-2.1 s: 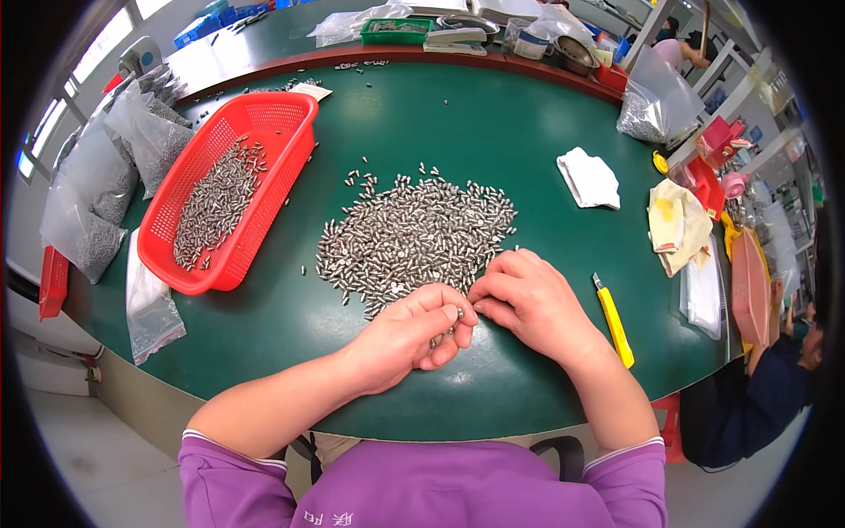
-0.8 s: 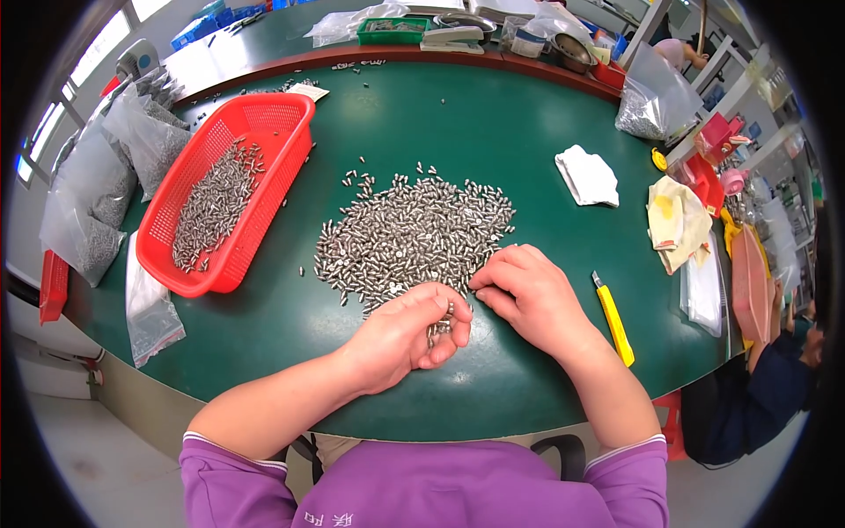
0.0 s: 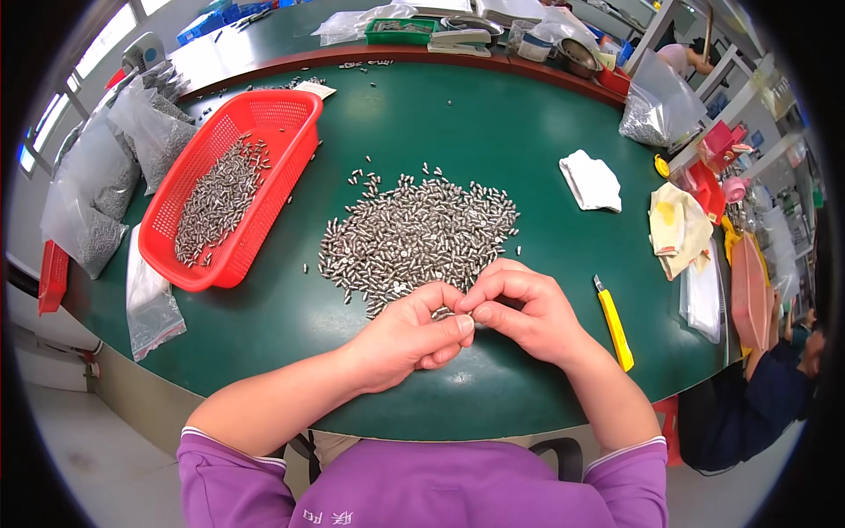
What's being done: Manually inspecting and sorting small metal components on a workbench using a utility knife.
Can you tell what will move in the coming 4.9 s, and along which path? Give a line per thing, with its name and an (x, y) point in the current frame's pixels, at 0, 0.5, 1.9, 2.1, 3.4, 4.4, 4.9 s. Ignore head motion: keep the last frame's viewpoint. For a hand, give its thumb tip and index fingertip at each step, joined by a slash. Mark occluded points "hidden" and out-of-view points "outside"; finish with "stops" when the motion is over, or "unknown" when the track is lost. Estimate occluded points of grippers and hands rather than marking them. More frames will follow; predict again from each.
handful of small metal parts: (441, 315) (443, 332) (436, 340) (437, 339) hidden (438, 329) (440, 311)
small metal part: hidden hidden hidden hidden hidden (500, 320) (478, 306)
left hand: (465, 318)/(465, 314) (450, 304)/(468, 315) (460, 307)/(465, 316) (459, 307)/(465, 317) unknown
right hand: (474, 312)/(464, 304) (492, 285)/(489, 273) (476, 308)/(470, 287) (478, 314)/(464, 294) (534, 246)/(516, 212) (514, 320)/(512, 303) (481, 308)/(478, 296)

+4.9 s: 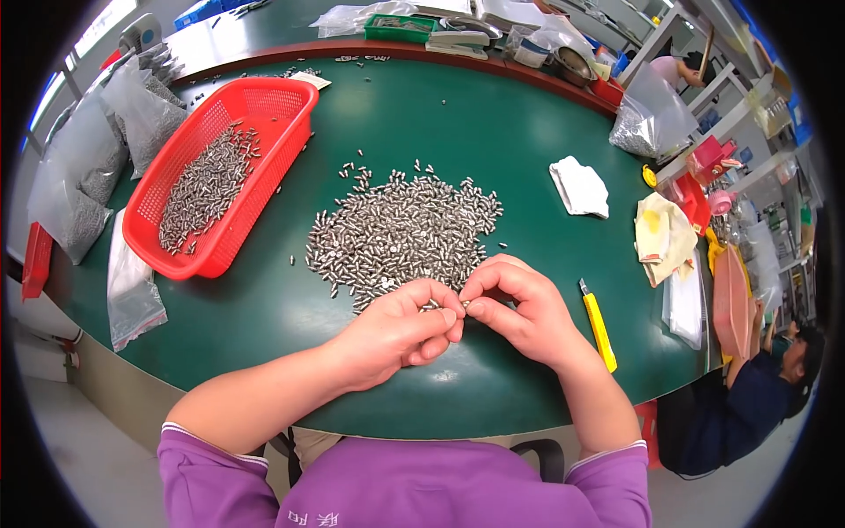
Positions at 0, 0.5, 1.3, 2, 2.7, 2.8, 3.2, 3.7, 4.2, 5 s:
handful of small metal parts: (428, 308) (424, 342) (424, 335) (425, 341) (430, 331) (425, 335) (427, 335) stops
small metal part: (502, 244) (502, 244) (502, 244) (502, 244) (503, 255) (498, 256) (464, 305) (451, 308) hidden hidden
small metal part: hidden hidden hidden hidden hidden hidden hidden hidden (492, 268) (461, 309)
left hand: (453, 314)/(456, 311) (456, 313)/(457, 314) (445, 302)/(458, 309) (453, 307)/(455, 313) (444, 299)/(461, 312) (446, 302)/(459, 312) (452, 315)/(451, 310) (450, 303)/(455, 315) (439, 298)/(460, 314) (453, 310)/(452, 310)
right hand: (469, 306)/(466, 294) (472, 305)/(469, 291) (472, 309)/(472, 295) (486, 284)/(481, 260) (510, 259)/(512, 248) (502, 264)/(505, 254) (470, 309)/(471, 289) (486, 279)/(482, 263) (505, 271)/(502, 260) (468, 311)/(466, 290)

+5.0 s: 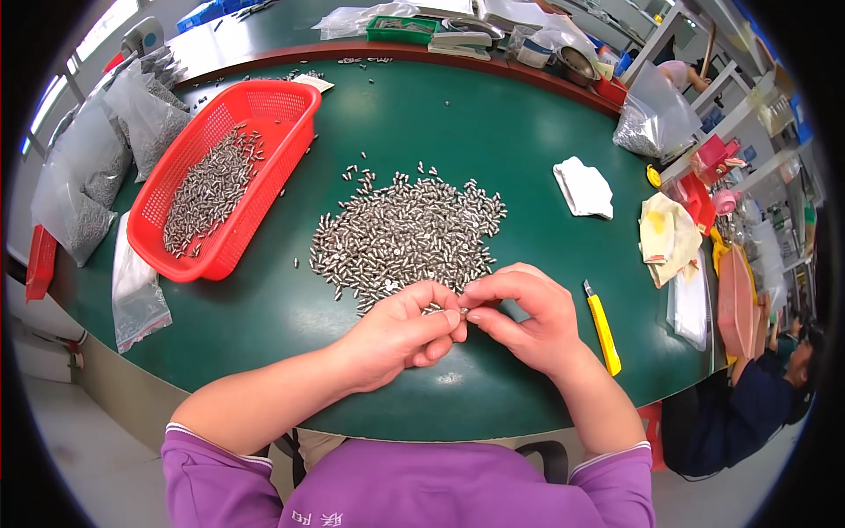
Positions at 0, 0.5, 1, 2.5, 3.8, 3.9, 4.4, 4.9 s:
small metal part: hidden hidden hidden hidden hidden hidden (489, 276) (466, 311)
right hand: (472, 313)/(470, 292) (501, 272)/(497, 258) (499, 298)/(498, 287) (499, 285)/(499, 274) (509, 264)/(506, 255) (510, 264)/(509, 256) (499, 278)/(502, 271) (468, 310)/(468, 302)

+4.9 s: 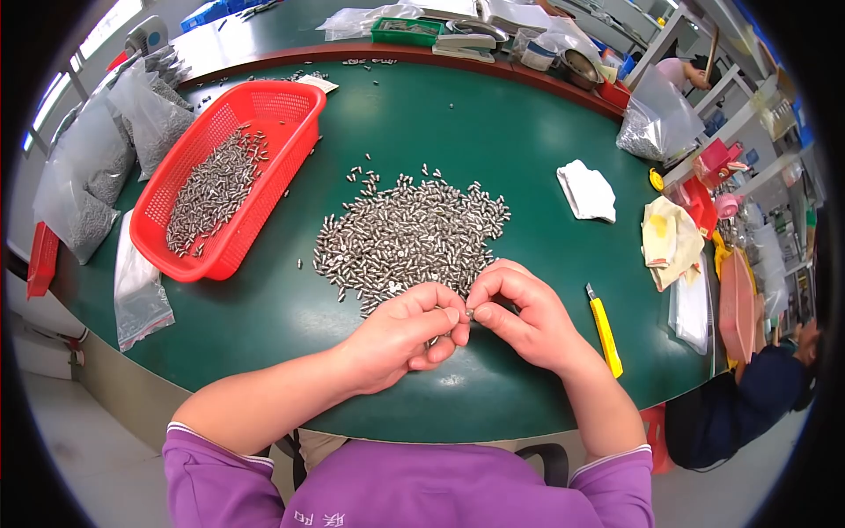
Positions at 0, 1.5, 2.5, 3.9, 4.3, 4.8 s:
handful of small metal parts: (432, 342) (432, 341) (439, 338) (440, 341) (439, 339) (241, 164)
left hand: (455, 309)/(462, 315) (457, 311)/(462, 319) (453, 311)/(463, 321) (456, 309)/(466, 322) (456, 308)/(467, 319) (227, 125)/(238, 129)
right hand: (472, 312)/(472, 305) (484, 299)/(490, 286) (498, 284)/(492, 269) (474, 321)/(469, 304) (476, 310)/(475, 293) (477, 274)/(475, 260)

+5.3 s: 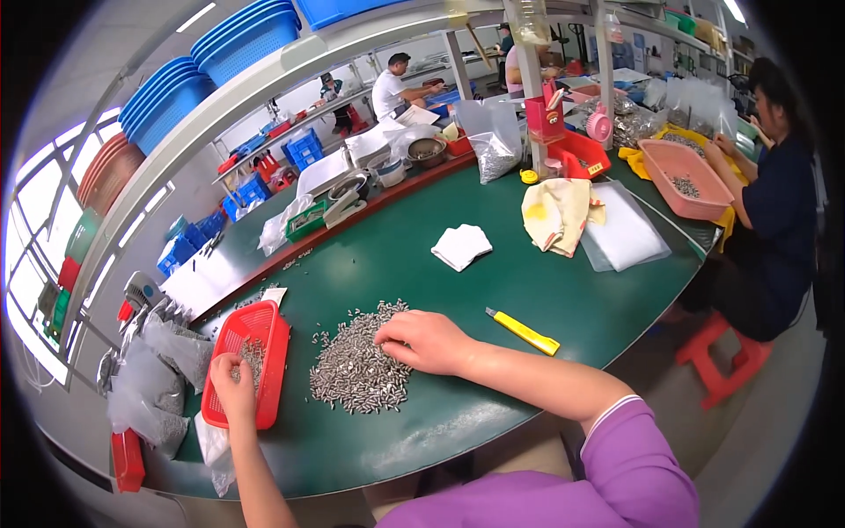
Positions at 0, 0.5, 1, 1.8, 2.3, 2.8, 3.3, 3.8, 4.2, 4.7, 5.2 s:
yellow utility knife: (524, 333) (519, 329) (521, 422) (464, 442) (458, 435) (514, 325) (512, 310) stops
small metal part: hidden (437, 430) (437, 427) (437, 431) (439, 430) (380, 398) hidden hidden hidden hidden hidden
left hand: (244, 365)/(240, 365) (435, 437)/(431, 431) (431, 435)/(430, 424) (431, 438)/(431, 434) (432, 437)/(431, 434) (380, 401)/(368, 397) (368, 378)/(366, 372) (370, 377)/(370, 370) (361, 375)/(363, 368) (352, 377)/(356, 371) (359, 382)/(366, 376)
right hand: (387, 348)/(381, 341) (525, 345)/(524, 320) (527, 437)/(519, 414) (490, 464)/(465, 431) (499, 458)/(465, 430) (535, 347)/(516, 315) (411, 303)/(390, 299) (386, 326)/(383, 321) (375, 359)/(364, 349) (378, 327)/(366, 322) (430, 342)/(427, 337)

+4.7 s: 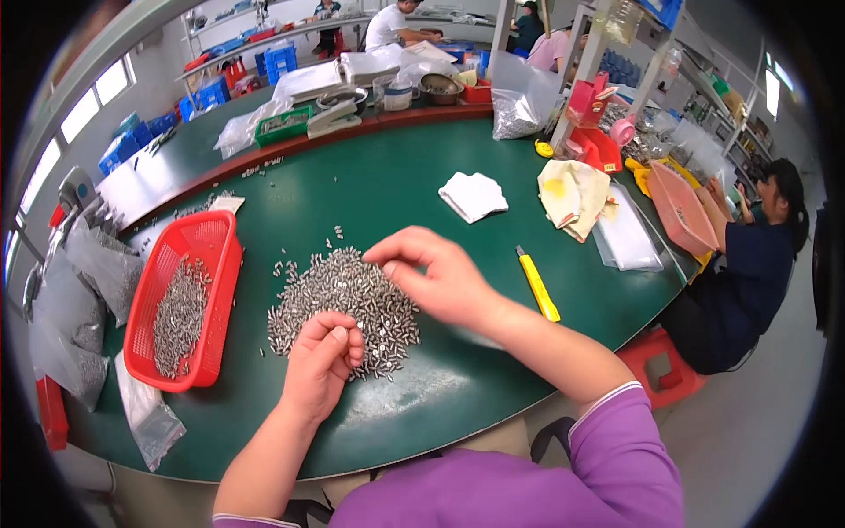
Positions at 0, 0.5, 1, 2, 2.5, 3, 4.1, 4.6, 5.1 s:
small metal part: hidden (419, 299) (395, 336) (383, 350) hidden hidden hidden hidden hidden
small metal part: hidden hidden hidden hidden hidden hidden (422, 323) (404, 350) (398, 360)
left hand: (340, 329)/(346, 322) (350, 338)/(362, 332) (374, 351)/(390, 342) (377, 350)/(392, 351) (379, 356)/(392, 347) (391, 354)/(394, 353) (378, 356)/(395, 348) (392, 359)/(397, 353) (394, 357)/(394, 355)
right hand: (388, 268)/(372, 259) (431, 298)/(429, 291) (404, 333)/(398, 326) (436, 295)/(431, 288) (430, 311)/(428, 302) (396, 350)/(390, 345) (432, 320)/(430, 310) (412, 347)/(408, 341) (407, 354)/(400, 348)

